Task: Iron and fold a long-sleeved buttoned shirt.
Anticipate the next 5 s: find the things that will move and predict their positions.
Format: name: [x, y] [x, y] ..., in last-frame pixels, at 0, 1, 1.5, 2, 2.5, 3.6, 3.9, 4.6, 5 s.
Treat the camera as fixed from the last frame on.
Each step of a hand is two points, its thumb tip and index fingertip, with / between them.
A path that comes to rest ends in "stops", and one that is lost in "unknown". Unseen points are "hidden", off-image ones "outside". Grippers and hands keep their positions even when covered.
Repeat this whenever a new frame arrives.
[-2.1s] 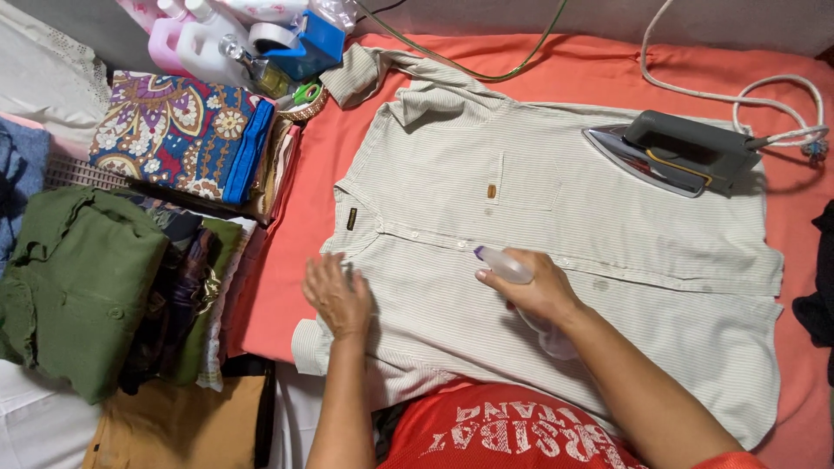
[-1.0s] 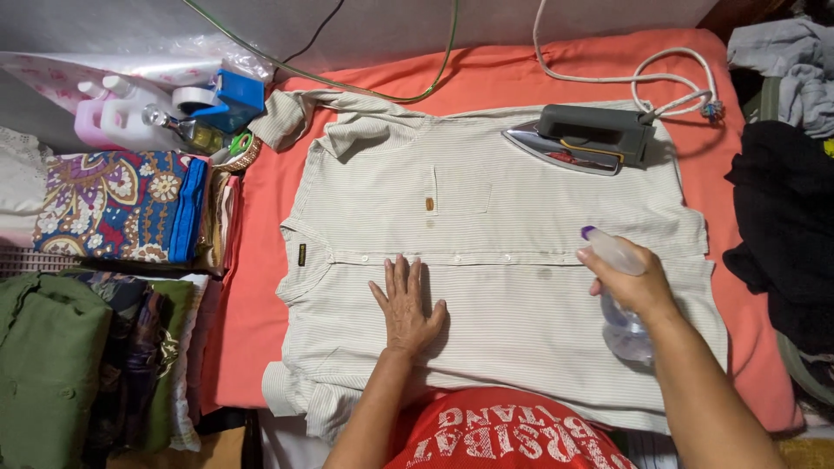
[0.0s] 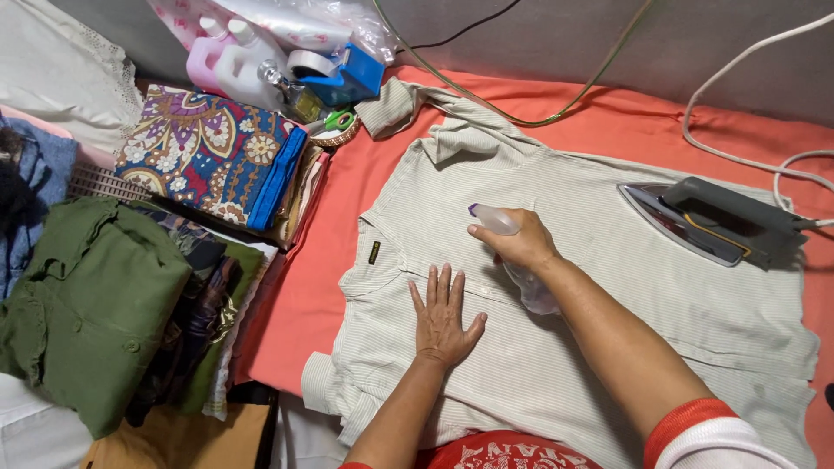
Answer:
clear spray bottle with purple nozzle: [519, 261] [521, 333] [356, 179] [335, 172] [327, 174] stops
gray electric iron: [714, 221] [714, 221] [714, 221] [714, 221] [705, 229] [727, 249] [652, 243] [615, 207] [630, 243]
left hand: [484, 313]/[457, 270] [352, 283]/[338, 273] [360, 287]/[358, 280] [359, 286]/[362, 277] [480, 276]/[471, 245] [477, 279]/[466, 246] stops
right hand: [470, 230]/[482, 224] [468, 348]/[479, 337] [331, 191]/[349, 148] [345, 204]/[355, 138] [675, 217]/[719, 212] [681, 225]/[728, 225] [614, 231]/[652, 219] [576, 191]/[610, 187] [582, 230]/[619, 227]

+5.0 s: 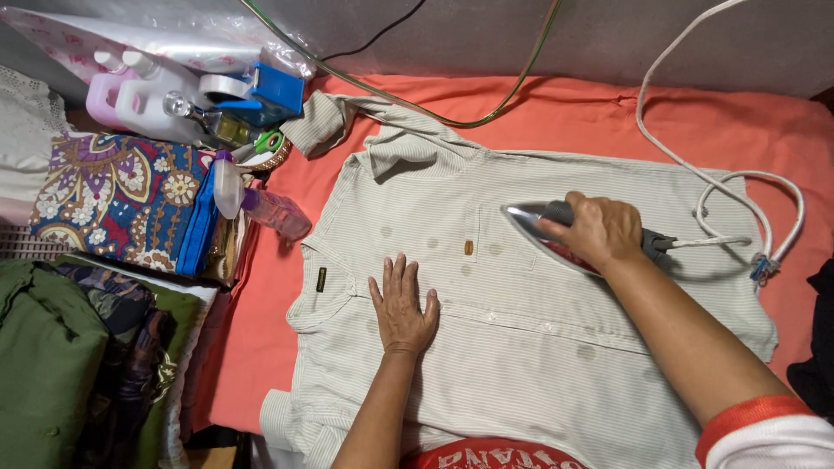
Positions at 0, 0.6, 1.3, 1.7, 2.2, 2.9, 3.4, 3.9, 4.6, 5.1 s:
gray electric iron: [584, 234] [536, 253] [574, 260] [509, 208] [439, 215] [411, 204] [406, 197] [393, 202] [380, 219] [397, 221]
pale striped long-sleeved buttoned shirt: [521, 315] [521, 315] [521, 315] [521, 315] [521, 315] [521, 315] [511, 334] [509, 336] [509, 332] [499, 329]
left hand: [431, 291]/[414, 263] [434, 295]/[399, 266] [415, 295]/[393, 267] [415, 297]/[387, 269] [415, 297]/[370, 270] [382, 287]/[350, 266] [322, 259]/[318, 268] [319, 259]/[317, 267] [317, 262]/[320, 263] [310, 259]/[311, 263]
right hand: [530, 232]/[568, 222] [488, 277]/[512, 253] [522, 265]/[552, 246] [466, 227]/[490, 204] [406, 247]/[419, 219] [373, 217]/[390, 194] [365, 207]/[384, 185] [354, 219]/[371, 199] [346, 246]/[357, 223] [367, 247]/[377, 224]

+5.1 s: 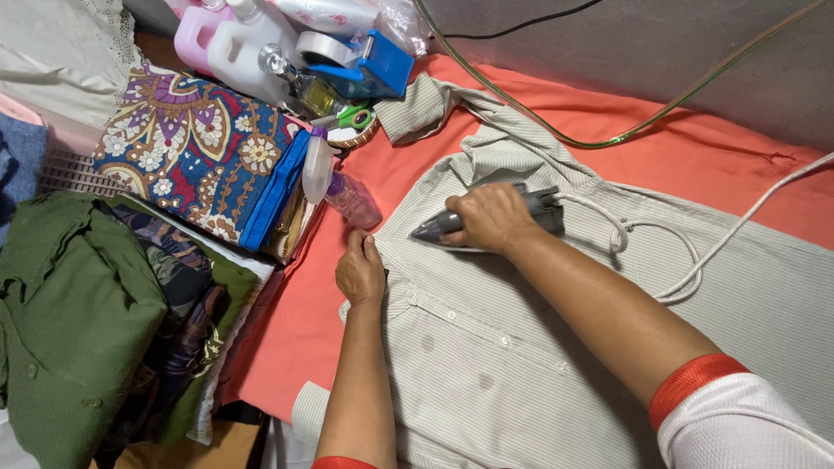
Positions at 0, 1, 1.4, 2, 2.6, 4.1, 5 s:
gray electric iron: [489, 219] [543, 228] [553, 214] [541, 314] [575, 318] [819, 389] outside
pale striped long-sleeved buttoned shirt: [567, 354] [598, 354] stops
left hand: [369, 237]/[368, 240] [386, 283]/[373, 267] [433, 305]/[411, 294] [416, 316]/[404, 301] [456, 339]/[439, 304] [599, 451]/[606, 434] [584, 397]/[582, 350]
right hand: [446, 239]/[460, 216] [498, 237]/[518, 215] [539, 204]/[563, 185] [489, 322]/[516, 299] [521, 322]/[550, 304] [781, 362]/[830, 358] outside

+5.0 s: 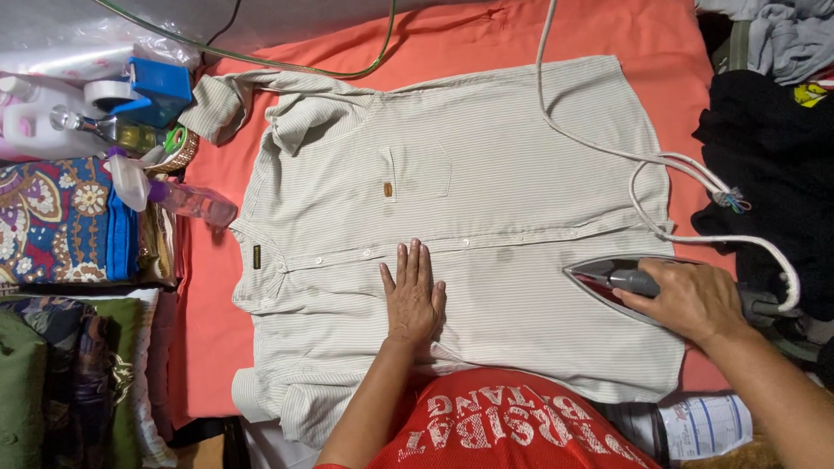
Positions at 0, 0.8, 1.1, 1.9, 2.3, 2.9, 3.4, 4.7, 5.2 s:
gray electric iron: [658, 289] [577, 278] [541, 286] [481, 312] [449, 318] [404, 331] [379, 340] [296, 358] [282, 366]
pale striped long-sleeved buttoned shirt: [456, 240] [456, 240] [439, 252] [423, 268] [413, 277] [415, 274] [405, 280] [381, 297] [368, 302]
left hand: [441, 283]/[423, 247] [417, 302]/[390, 270] [313, 345]/[281, 323] [259, 403]/[248, 407] [254, 417]/[242, 416] [251, 383]/[225, 358] [254, 344]/[240, 344] [289, 401]/[273, 410] [297, 417]/[283, 423]
right hand: [618, 299]/[645, 279] [533, 284]/[563, 263] [498, 297]/[533, 279] [446, 330]/[469, 303] [413, 337]/[441, 313] [374, 350]/[392, 327] [353, 372]/[358, 339] [269, 391]/[278, 359] [253, 397]/[265, 366]

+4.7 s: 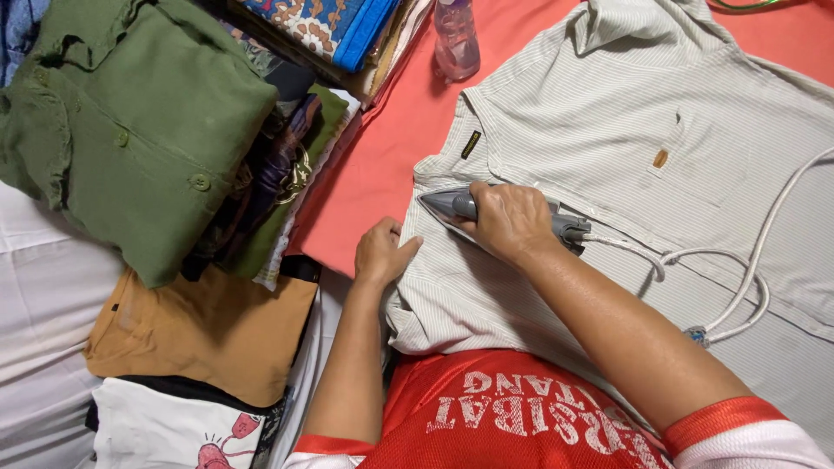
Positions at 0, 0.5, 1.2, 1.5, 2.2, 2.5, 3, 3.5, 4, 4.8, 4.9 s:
gray electric iron: [502, 216] [486, 213] [494, 262] [492, 275] [526, 278] [563, 290] [535, 303] [525, 283] [556, 279] [620, 292] [614, 306]
left hand: [419, 242]/[398, 237] [422, 261]/[402, 255] [405, 285]/[387, 294] [396, 292]/[379, 281] [429, 259]/[411, 230] [375, 242]/[384, 233] [403, 236]/[400, 235] [385, 239]/[386, 239] [412, 237]/[403, 242] [479, 238]/[480, 204] [481, 237]/[480, 201]
right hand: [455, 224]/[481, 204] [441, 218]/[466, 199] [452, 285]/[465, 264] [445, 293]/[464, 276] [486, 295]/[500, 267] [523, 312]/[538, 284] [495, 319]/[512, 306] [483, 300]/[500, 277] [513, 284]/[533, 262] [569, 281]/[592, 275] [569, 300]/[589, 289]

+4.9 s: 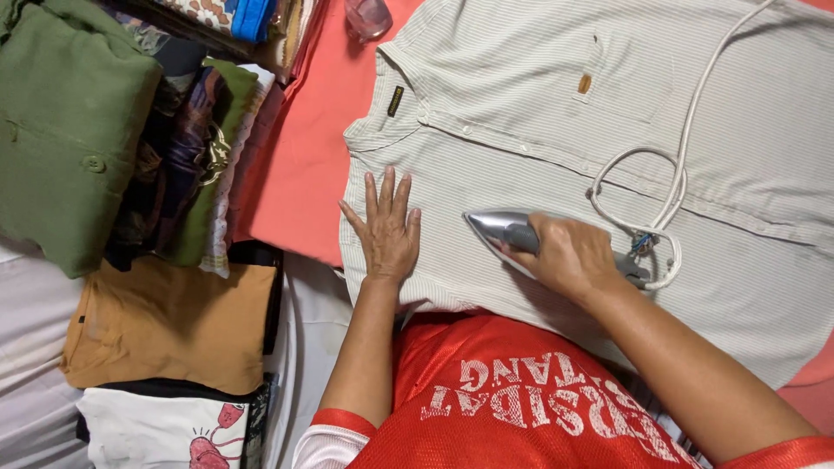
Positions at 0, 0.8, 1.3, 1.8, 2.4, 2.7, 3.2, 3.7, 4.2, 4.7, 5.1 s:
gray electric iron: [547, 248] [640, 253] [732, 263] [812, 292] outside outside outside outside stops
pale striped long-sleeved buttoned shirt: [586, 169] [586, 169] [586, 169] [586, 169] [586, 169] [586, 169] [586, 169] [586, 169] [623, 190] [681, 130] [715, 107]
left hand: [417, 209]/[408, 175] [483, 195]/[473, 156] [493, 197]/[483, 155] [544, 184]/[535, 145] [543, 182]/[535, 139] [541, 180]/[531, 137] [535, 178]/[526, 136] [471, 130]/[468, 118] [460, 100]/[418, 79] [470, 3]/outside [565, 33]/outside
right hand: [507, 251]/[529, 237] [569, 260]/[598, 239] [634, 265]/[671, 256] [695, 283]/[731, 285] outside outside outside outside outside outside outside

